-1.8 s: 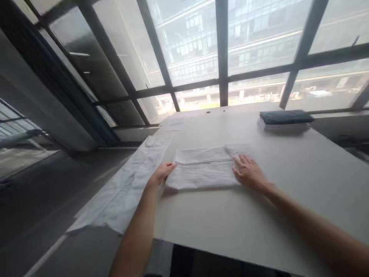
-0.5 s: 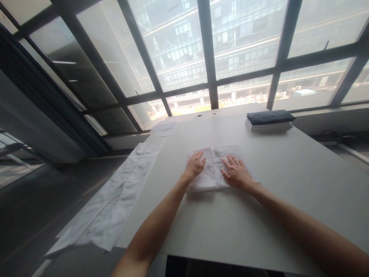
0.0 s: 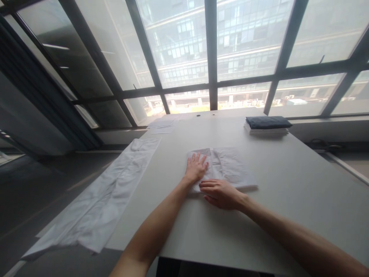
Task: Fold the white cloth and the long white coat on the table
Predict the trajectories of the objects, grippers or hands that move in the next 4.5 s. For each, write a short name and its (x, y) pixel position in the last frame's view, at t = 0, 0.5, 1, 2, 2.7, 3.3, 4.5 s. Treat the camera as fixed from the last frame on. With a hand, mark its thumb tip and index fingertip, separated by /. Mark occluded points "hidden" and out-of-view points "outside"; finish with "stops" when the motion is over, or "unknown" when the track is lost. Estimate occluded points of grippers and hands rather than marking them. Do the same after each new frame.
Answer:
folded white cloth: (219, 168) (220, 170) (224, 174) (223, 175) (221, 171) (219, 174) (219, 175)
left hand: (207, 164)/(206, 156) (215, 172)/(216, 161) (211, 168)/(214, 161) (218, 167)/(215, 158) (208, 164)/(207, 157) stops
right hand: (207, 195)/(201, 194) (210, 192)/(216, 199) (203, 205)/(206, 207) (199, 216)/(202, 217) (218, 172)/(211, 181) (211, 216)/(216, 221) (211, 212)/(202, 216)

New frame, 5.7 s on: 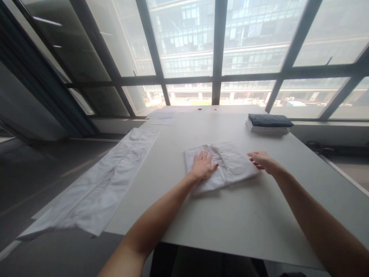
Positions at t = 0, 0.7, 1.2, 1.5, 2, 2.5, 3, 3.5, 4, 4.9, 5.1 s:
folded white cloth: (221, 165) (218, 165) (212, 165) (210, 163) (200, 173) (199, 170) (195, 179) (198, 176) (200, 177) (216, 171) (216, 171)
left hand: (218, 164)/(212, 156) (214, 159)/(211, 152) (211, 162)/(210, 158) (212, 176)/(208, 162) (198, 159)/(198, 163) (187, 157)/(185, 150) (191, 154)/(198, 148) (202, 163)/(205, 159) (185, 154)/(186, 150) (212, 170)/(215, 160) (213, 170)/(214, 159)
right hand: (246, 155)/(247, 159) (236, 152)/(233, 149) (220, 148)/(220, 146) (212, 148)/(211, 148) (199, 152)/(201, 155) (202, 157)/(201, 151) (195, 180)/(188, 170) (196, 172)/(198, 158) (211, 181)/(217, 168) (224, 189)/(217, 185) (221, 190)/(216, 183)

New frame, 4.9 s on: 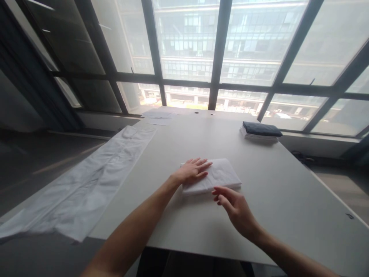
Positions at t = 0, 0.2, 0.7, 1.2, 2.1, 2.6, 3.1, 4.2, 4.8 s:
folded white cloth: (212, 175) (212, 174) (210, 173) (209, 175) (212, 176) (213, 175) (212, 175) (215, 170) (242, 145)
left hand: (208, 174)/(211, 164) (209, 174)/(210, 163) (216, 183)/(219, 170) (206, 179)/(193, 165) (210, 177)/(210, 165) (209, 175)/(210, 163) (208, 173)/(208, 163) (204, 167)/(204, 158) (218, 152)/(224, 158)
right hand: (221, 192)/(213, 188) (218, 193)/(212, 186) (206, 166)/(204, 159) (218, 167)/(221, 159) (237, 163)/(237, 167) (233, 162)/(231, 167) (231, 169)/(232, 172) (235, 169)/(232, 164) (260, 136)/(258, 130)

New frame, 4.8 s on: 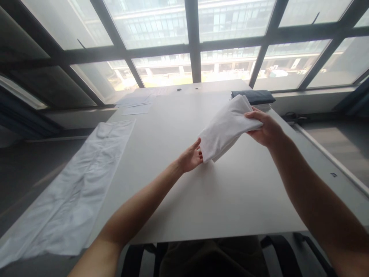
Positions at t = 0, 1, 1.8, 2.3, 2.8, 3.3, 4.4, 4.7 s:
folded white cloth: (227, 128) (252, 87) (250, 93) (253, 97) stops
long white coat: (72, 186) (72, 186) (72, 186) (72, 186) (72, 186) (72, 186) (175, 157) (181, 145)
left hand: (202, 139)/(209, 144) (238, 88)/(237, 87) (235, 91)/(234, 86) (197, 140)/(199, 135) (195, 160)/(195, 154) (142, 158)/(147, 152) (206, 158)/(208, 147) (204, 139)/(205, 133)

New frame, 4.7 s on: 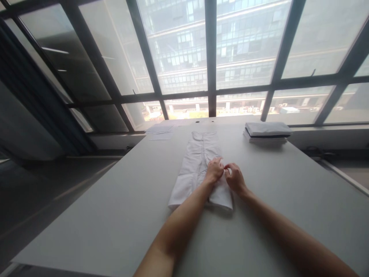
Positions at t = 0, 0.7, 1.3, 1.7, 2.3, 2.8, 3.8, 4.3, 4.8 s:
left hand: (222, 164)/(224, 158) (194, 165)/(193, 159) (191, 167)/(192, 161) (168, 168)/(169, 163) (189, 164)/(189, 158) stops
right hand: (227, 169)/(223, 168) (221, 175)/(218, 174) (222, 174)/(219, 174) (222, 174)/(219, 174) (221, 173)/(219, 174) (216, 167)/(213, 167) (249, 161)/(246, 160) (237, 169)/(236, 162) (238, 169)/(238, 163)

